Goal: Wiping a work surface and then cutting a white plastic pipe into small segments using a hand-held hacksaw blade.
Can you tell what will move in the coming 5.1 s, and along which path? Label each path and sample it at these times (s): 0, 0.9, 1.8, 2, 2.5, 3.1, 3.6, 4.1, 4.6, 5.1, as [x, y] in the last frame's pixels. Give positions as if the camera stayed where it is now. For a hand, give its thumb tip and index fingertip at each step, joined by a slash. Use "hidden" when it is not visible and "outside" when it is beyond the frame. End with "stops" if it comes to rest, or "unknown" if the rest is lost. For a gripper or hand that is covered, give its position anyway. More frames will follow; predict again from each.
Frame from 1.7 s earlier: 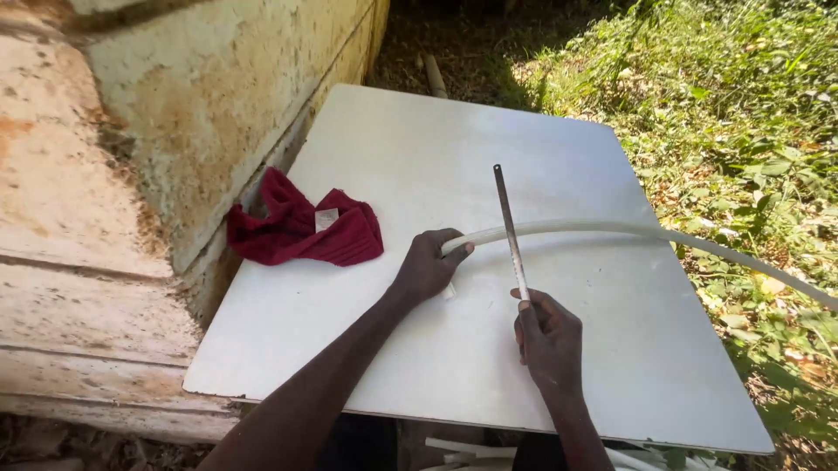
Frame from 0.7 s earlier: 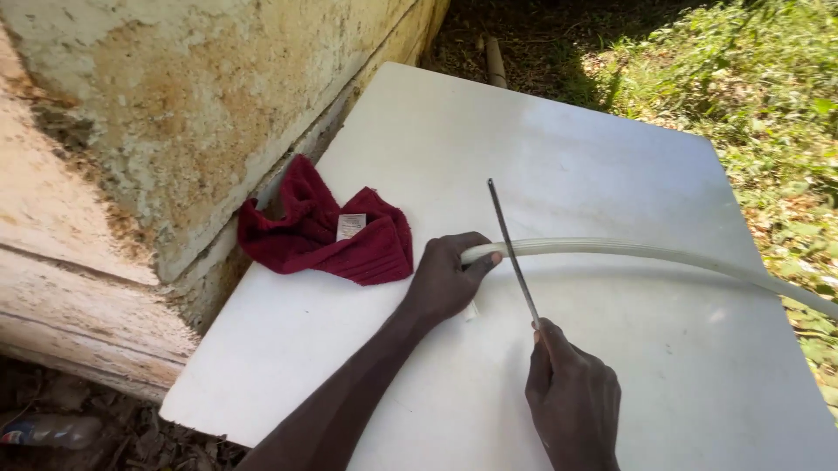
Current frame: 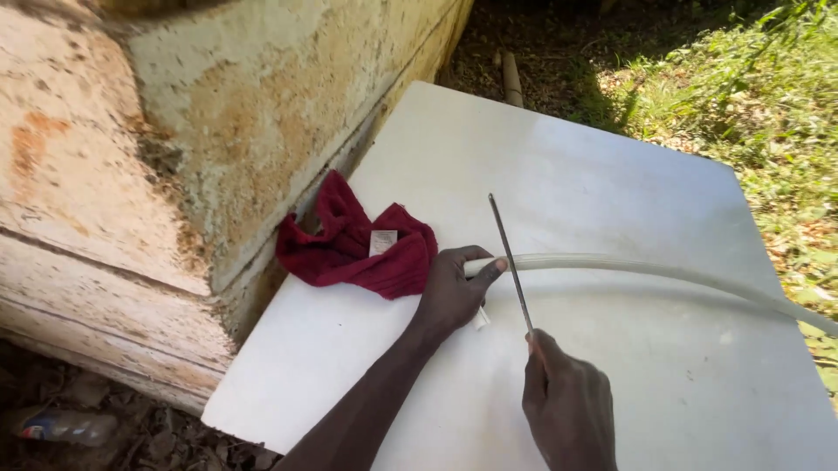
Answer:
hacksaw blade: [512, 268] [489, 235] [516, 293] [497, 235] [508, 239] [523, 307] [517, 295] [513, 264] [509, 240] [515, 295]
long white plastic pipe: [648, 270] [675, 297] [656, 289] [670, 296] [688, 308] [692, 297] [675, 301] [705, 305] [671, 295] [653, 285]
short white pipe segment: [481, 317] [468, 329] [484, 319] [476, 334] [483, 327] [482, 321] [482, 324] [487, 330] [485, 322] [484, 313]
left hand: [508, 266]/[501, 285] [484, 251]/[487, 286] [487, 248]/[488, 288] [487, 251]/[495, 288] [485, 249]/[492, 289] [484, 248]/[492, 288] [484, 249]/[493, 289] [486, 254]/[493, 291] [488, 251]/[491, 290] [484, 245]/[490, 284]
right hand: [537, 348]/[530, 348] [517, 308]/[510, 308] [533, 377]/[529, 357] [525, 319]/[518, 317] [521, 322]/[518, 330] [554, 398]/[549, 421] [537, 372]/[545, 386] [529, 342]/[534, 365] [527, 331]/[528, 354] [532, 378]/[540, 387]

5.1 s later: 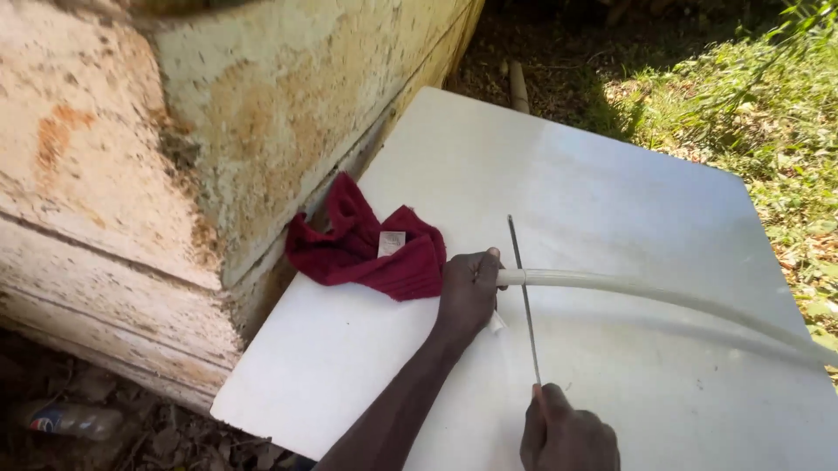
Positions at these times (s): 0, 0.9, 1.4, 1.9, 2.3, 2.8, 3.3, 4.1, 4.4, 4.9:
hacksaw blade: [526, 305] [510, 236] [519, 268] [523, 283] [528, 301] [525, 291] [532, 271] [519, 281] [523, 257] [514, 298]
long white plastic pipe: [668, 297] [699, 316] [660, 307] [660, 302] [702, 304] [723, 344] [721, 321] [702, 302] [712, 314] [694, 314]
short white pipe segment: [495, 322] [495, 341] [493, 334] [495, 328] [499, 327] [503, 341] [482, 368] [484, 346] [495, 356] [494, 359]
left hand: [496, 254]/[501, 293] [502, 263]/[508, 303] [492, 257]/[502, 299] [497, 263]/[509, 301] [493, 257]/[506, 297] [510, 268]/[516, 309] [536, 333]/[523, 306] [515, 283]/[503, 306] [525, 298]/[510, 317] [516, 292]/[491, 323]
right hand: [543, 389]/[550, 398] [534, 320]/[537, 347] [535, 350]/[543, 371] [537, 377]/[543, 385] [539, 388]/[546, 409] [549, 384]/[554, 413] [548, 355]/[542, 363] [540, 376]/[536, 371] [540, 353]/[535, 360] [537, 386]/[539, 397]

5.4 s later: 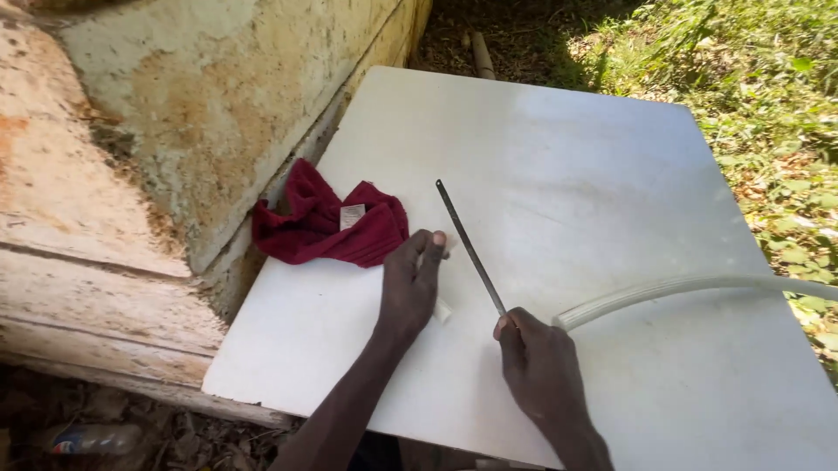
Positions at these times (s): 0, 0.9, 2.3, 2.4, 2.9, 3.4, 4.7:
hacksaw blade: [473, 255] [577, 294] outside outside outside outside [538, 145]
long white plastic pipe: [694, 281] [694, 281] [694, 281] [694, 281] [694, 281] [694, 281] [674, 253]
short white pipe segment: [441, 311] [478, 343] hidden hidden hidden hidden hidden
short white pipe segment: [439, 249] [480, 297] outside outside outside [597, 377] [533, 258]
left hand: [449, 234]/[448, 264] [472, 275]/[496, 298] outside outside outside/[706, 452] [610, 388]/[604, 365] [536, 268]/[528, 258]
right hand: [513, 324]/[507, 342] [606, 402]/[569, 389] outside outside outside outside [564, 210]/[556, 225]

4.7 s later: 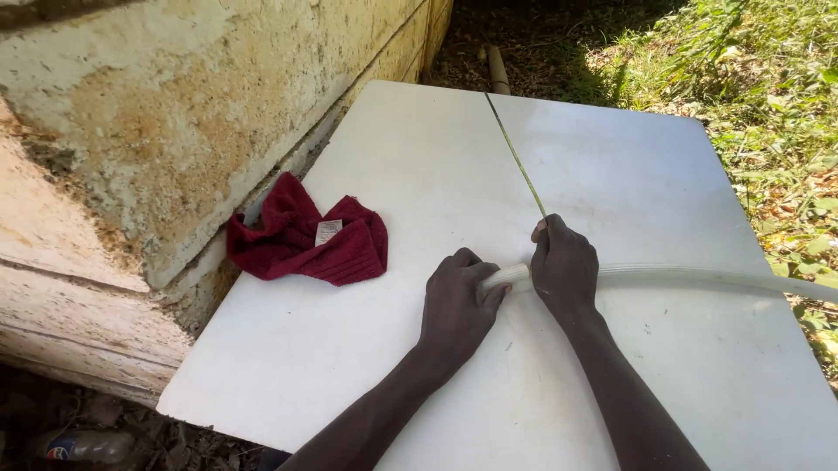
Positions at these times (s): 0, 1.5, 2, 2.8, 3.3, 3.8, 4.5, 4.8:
hacksaw blade: [517, 160] [425, 206] [436, 188] [503, 237] [497, 249] [500, 246] [511, 270] [487, 233]
long white plastic pipe: [661, 275] [613, 270] [611, 268] [640, 265] [632, 264] [630, 267] [633, 273] [659, 270]
short white pipe segment: [504, 277] [470, 274] [472, 273] [481, 266] [479, 266] [486, 267] [488, 273] [478, 267]
left hand: [506, 288]/[500, 277] [480, 281]/[478, 268] [479, 281]/[479, 270] [479, 277]/[477, 266] [479, 276]/[475, 278] [482, 278]/[477, 278] [485, 283]/[480, 283] [475, 274]/[475, 264]
right hand: [545, 227]/[537, 243] [477, 248]/[482, 268] [478, 236]/[486, 272] [537, 302]/[526, 312] [525, 311]/[534, 319] [524, 304]/[526, 314] [538, 331]/[547, 346] [517, 294]/[524, 311]

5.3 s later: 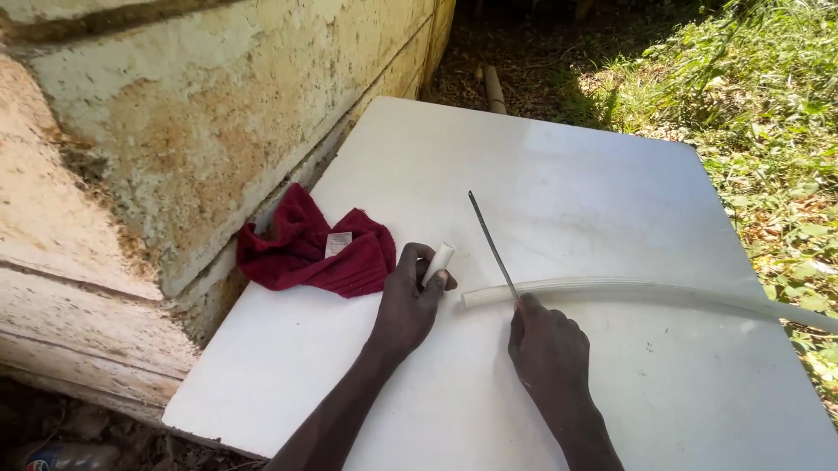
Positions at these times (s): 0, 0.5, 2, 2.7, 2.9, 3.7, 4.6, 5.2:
hacksaw blade: [495, 251] [497, 252] [523, 229] [504, 237] [503, 233] [501, 247] [487, 246] [468, 209]
long white plastic pipe: [648, 290] [648, 290] [655, 267] [645, 268] [642, 266] stops
short white pipe segment: [439, 264] [446, 279] [468, 276] [468, 275] [467, 275] [469, 270] [448, 259] [441, 261]
left hand: [438, 273]/[436, 264] [451, 288]/[452, 285] [488, 275]/[500, 268] [478, 276]/[490, 275] [478, 276]/[491, 273] [486, 271]/[487, 271] [471, 258]/[476, 257] [466, 253]/[472, 256]
right hand: [524, 312]/[528, 322] [524, 313]/[528, 322] [542, 296]/[541, 276] [524, 300]/[519, 268] [525, 301]/[520, 265] [525, 324]/[514, 283] [516, 324]/[502, 282] [490, 281]/[481, 249]

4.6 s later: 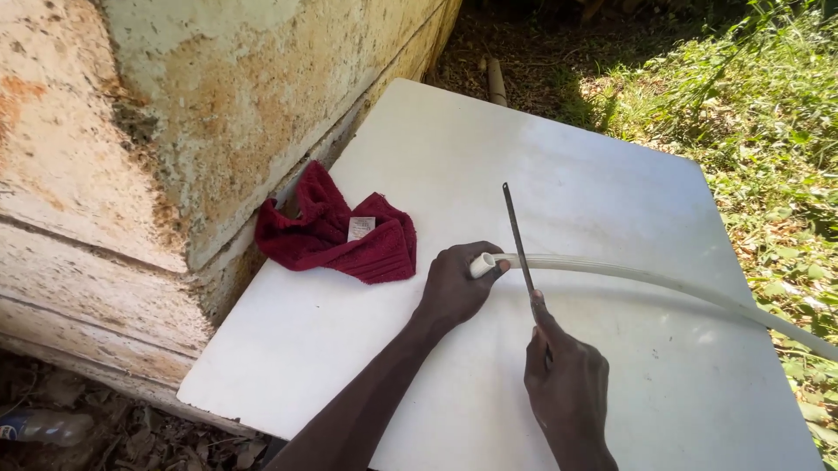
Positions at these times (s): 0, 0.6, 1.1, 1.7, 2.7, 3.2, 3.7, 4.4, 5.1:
hacksaw blade: [521, 255] [506, 217] [513, 225] [517, 266] [508, 227] [523, 278] [526, 248] [506, 247] [500, 219]
long white plastic pipe: [668, 284] [668, 284] [656, 279] [653, 276] [680, 291] [685, 278] [679, 285] [657, 275] [669, 277]
short white pipe segment: [482, 264] [473, 266] [479, 265] [474, 260] [473, 270] [470, 255] [489, 275] [461, 251] [462, 251]
left hand: [507, 266]/[510, 265] [502, 261]/[506, 264] [501, 262]/[503, 263] [502, 254]/[497, 265] [507, 261]/[505, 272] [497, 247]/[488, 265] [515, 268]/[514, 271] [488, 242]/[488, 257] [490, 243]/[486, 263]
right hand: [544, 335]/[534, 293] [523, 291]/[516, 258] [528, 306]/[520, 267] [538, 350]/[527, 304] [529, 307]/[520, 264] [542, 364]/[547, 342] [539, 320]/[536, 321] [517, 324]/[512, 334] [521, 293]/[523, 314]

